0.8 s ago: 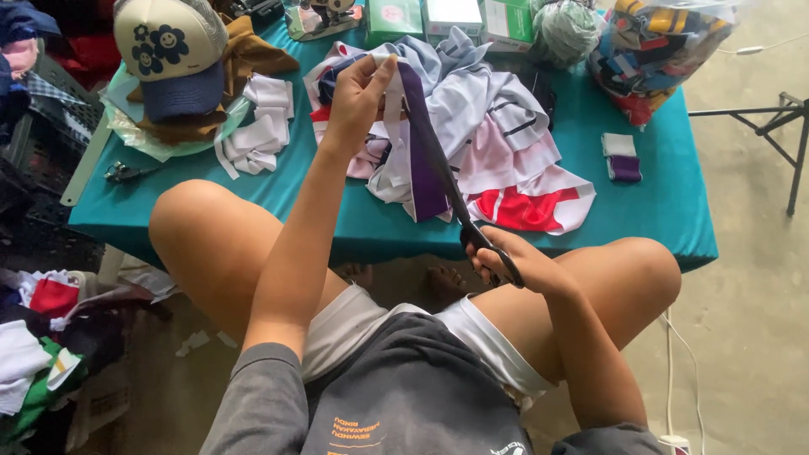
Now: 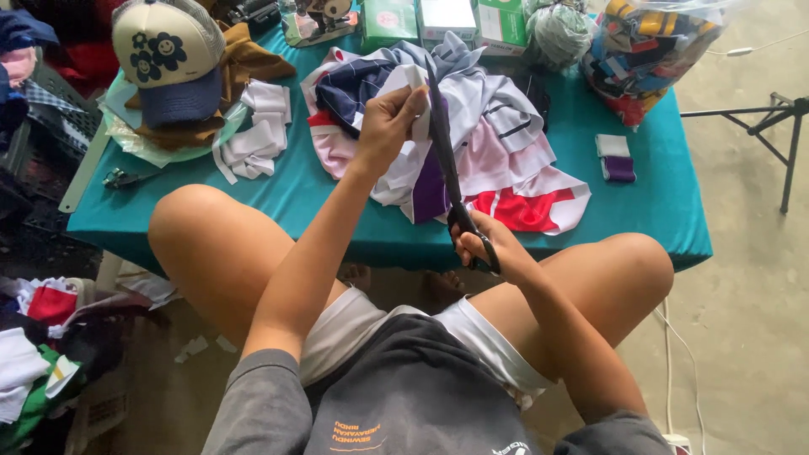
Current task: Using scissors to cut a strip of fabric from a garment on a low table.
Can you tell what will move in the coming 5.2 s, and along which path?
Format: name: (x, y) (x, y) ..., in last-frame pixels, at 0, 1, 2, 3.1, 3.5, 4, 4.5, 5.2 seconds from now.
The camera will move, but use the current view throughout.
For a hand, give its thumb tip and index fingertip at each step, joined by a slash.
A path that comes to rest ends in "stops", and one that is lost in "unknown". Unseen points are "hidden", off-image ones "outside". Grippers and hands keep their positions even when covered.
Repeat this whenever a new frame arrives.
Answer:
large black scissors: (453, 183) (460, 177) (457, 178) (473, 190) (506, 179) (498, 179) (492, 176) (448, 189)
left hand: (423, 90)/(424, 117) (443, 107)/(447, 130) (420, 103)/(428, 107) (366, 90)/(383, 82) (356, 71)/(389, 67) (408, 98)/(413, 99) (417, 94)/(416, 105) (372, 52)/(377, 83)
right hand: (459, 235)/(454, 235) (452, 219)/(453, 227) (463, 218)/(459, 233) (514, 239)/(506, 259) (532, 203)/(509, 230) (524, 202)/(505, 234) (513, 217)/(488, 230) (478, 250)/(461, 252)

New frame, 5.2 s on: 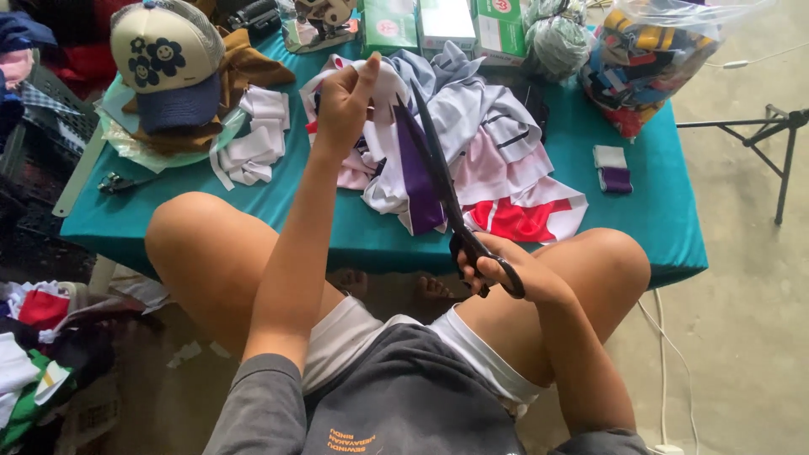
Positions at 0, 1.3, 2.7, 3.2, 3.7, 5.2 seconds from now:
large black scissors: (449, 198) (446, 186) (447, 180) (443, 182) (436, 180) (435, 209)
white and purple garment: (407, 154) (415, 160) (417, 160) (420, 163) (414, 163) (414, 177)
left hand: (374, 62)/(379, 92) (429, 102)/(431, 113) (420, 87)/(424, 120) (415, 91)/(429, 120) (394, 75)/(413, 81) (400, 128)/(397, 143)
right hand: (478, 261)/(461, 262) (460, 245)/(443, 244) (466, 247)/(444, 244) (453, 249)/(441, 247) (451, 249)/(437, 248) (455, 220)/(437, 253)

